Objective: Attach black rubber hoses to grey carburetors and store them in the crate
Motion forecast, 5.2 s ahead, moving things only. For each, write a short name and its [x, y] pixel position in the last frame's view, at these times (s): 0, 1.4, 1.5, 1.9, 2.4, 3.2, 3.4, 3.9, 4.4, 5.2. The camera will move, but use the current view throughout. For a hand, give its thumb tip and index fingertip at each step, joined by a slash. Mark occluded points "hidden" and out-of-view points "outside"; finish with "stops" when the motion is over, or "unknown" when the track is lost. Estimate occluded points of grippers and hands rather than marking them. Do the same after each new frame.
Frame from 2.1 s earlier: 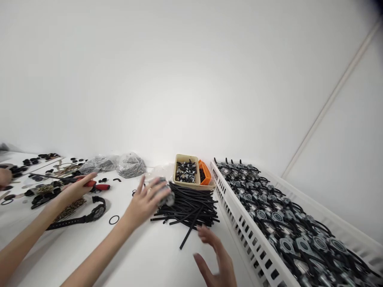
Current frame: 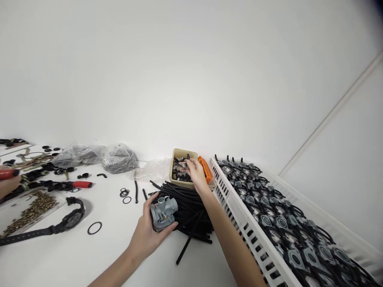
carburetor cap with curved black sleeve: [187, 162] [162, 191] stops
left hand: [172, 219]/[158, 194] [169, 217]/[145, 189] [169, 217]/[145, 189] [167, 215]/[143, 188] [169, 218]/[145, 187] [168, 218]/[145, 188] [168, 218]/[144, 188] [168, 218]/[145, 187] stops
right hand: [187, 160]/[183, 160] [159, 198]/[158, 195] [158, 198]/[159, 195] [155, 200]/[156, 192] [160, 205]/[152, 197] [157, 204]/[153, 198] [158, 204]/[153, 199] [157, 203]/[155, 199] [153, 204]/[162, 198] [156, 201]/[161, 195]

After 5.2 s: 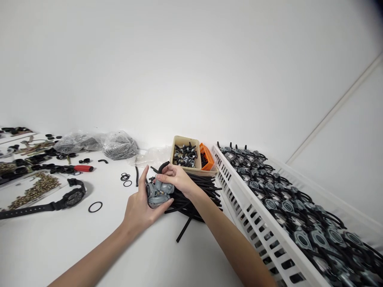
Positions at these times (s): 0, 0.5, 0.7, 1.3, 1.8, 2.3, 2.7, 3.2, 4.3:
right hand: [154, 177]/[160, 175] [159, 174]/[155, 177] [157, 176]/[158, 175] [163, 170]/[159, 176] [157, 181]/[152, 174] [163, 174]/[163, 177] [153, 186]/[149, 179] [163, 179]/[161, 177] [150, 181]/[152, 179]

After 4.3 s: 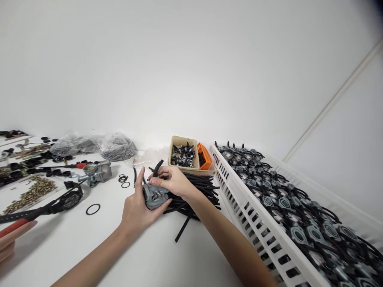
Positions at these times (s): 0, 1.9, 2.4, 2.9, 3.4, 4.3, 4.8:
grey carburetor: [156, 195] [157, 197] [156, 195] [155, 193] [152, 183] [146, 178] [142, 177]
carburetor cap with curved black sleeve: [157, 169] [164, 168] [162, 168] [159, 165] [150, 157] [140, 156] [133, 155]
black rubber hose: hidden hidden hidden hidden hidden [188, 145] [185, 152]
left hand: [166, 196]/[141, 167] [151, 180]/[163, 187] unknown
right hand: [147, 181]/[149, 179] [154, 172]/[165, 173] [160, 171]/[155, 173] [167, 159]/[161, 160] [182, 181]/[182, 178] [182, 146]/[183, 144] [152, 180]/[155, 179]

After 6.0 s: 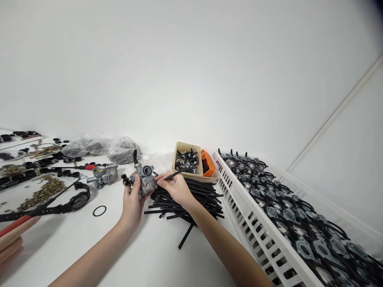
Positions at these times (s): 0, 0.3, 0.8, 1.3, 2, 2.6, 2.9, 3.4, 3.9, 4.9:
grey carburetor: [144, 179] [141, 180] [141, 181] [140, 182] [138, 182] [143, 182] [145, 183] [149, 185] [149, 185] [159, 192]
carburetor cap with curved black sleeve: [136, 159] [132, 158] [133, 159] [131, 160] [129, 160] [135, 160] [138, 160] [146, 159] [147, 159] [164, 166]
black rubber hose: [179, 172] [179, 174] [179, 175] [179, 179] [183, 189] [180, 185] [173, 169] [172, 161] [157, 168] [150, 170]
left hand: [138, 174]/[145, 175] [136, 174]/[140, 175] [138, 177]/[132, 172] [137, 178]/[129, 173] [134, 178]/[126, 173] unknown
right hand: [155, 182]/[160, 182] [154, 184]/[159, 185] [156, 183]/[159, 185] [153, 185]/[156, 188] [149, 191]/[158, 195] [152, 188]/[156, 190] [161, 177]/[162, 172] [154, 183]/[163, 163] [154, 184]/[159, 164] [164, 204]/[159, 160]

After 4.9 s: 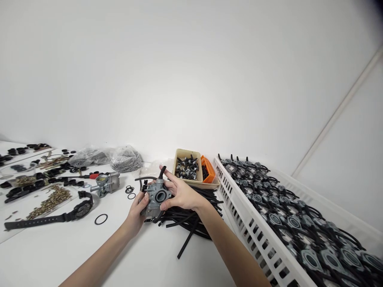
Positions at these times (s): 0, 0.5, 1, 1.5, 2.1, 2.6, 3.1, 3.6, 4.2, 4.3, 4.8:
grey carburetor: [157, 199] [157, 200] [162, 201] [161, 196] [144, 187] [145, 186] [145, 187] [145, 187] [148, 190] [147, 190] [155, 205]
carburetor cap with curved black sleeve: [162, 174] [164, 175] [168, 176] [164, 172] [141, 164] [143, 165] [143, 165] [144, 164] [149, 166] [148, 165] [164, 176]
black rubber hose: [148, 178] [143, 180] [148, 203] [156, 203] [156, 184] [155, 189] [159, 189] [163, 190] [159, 196] [161, 193] [158, 219]
left hand: [149, 193]/[153, 190] [152, 194]/[154, 188] [154, 196]/[159, 197] [158, 195]/[158, 187] [148, 186]/[131, 172] [147, 185]/[135, 174] [147, 184]/[136, 173] [148, 184]/[135, 173] [143, 181]/[141, 173] [140, 181]/[143, 174] [148, 188]/[162, 191]
right hand: [159, 211]/[157, 168] [161, 215]/[153, 180] [167, 215]/[156, 190] [168, 203]/[160, 178] [160, 192]/[155, 192] [162, 192]/[155, 194] [161, 190]/[155, 191] [156, 193]/[155, 192] [158, 191]/[156, 191] [156, 193]/[156, 192] [163, 177]/[161, 172]

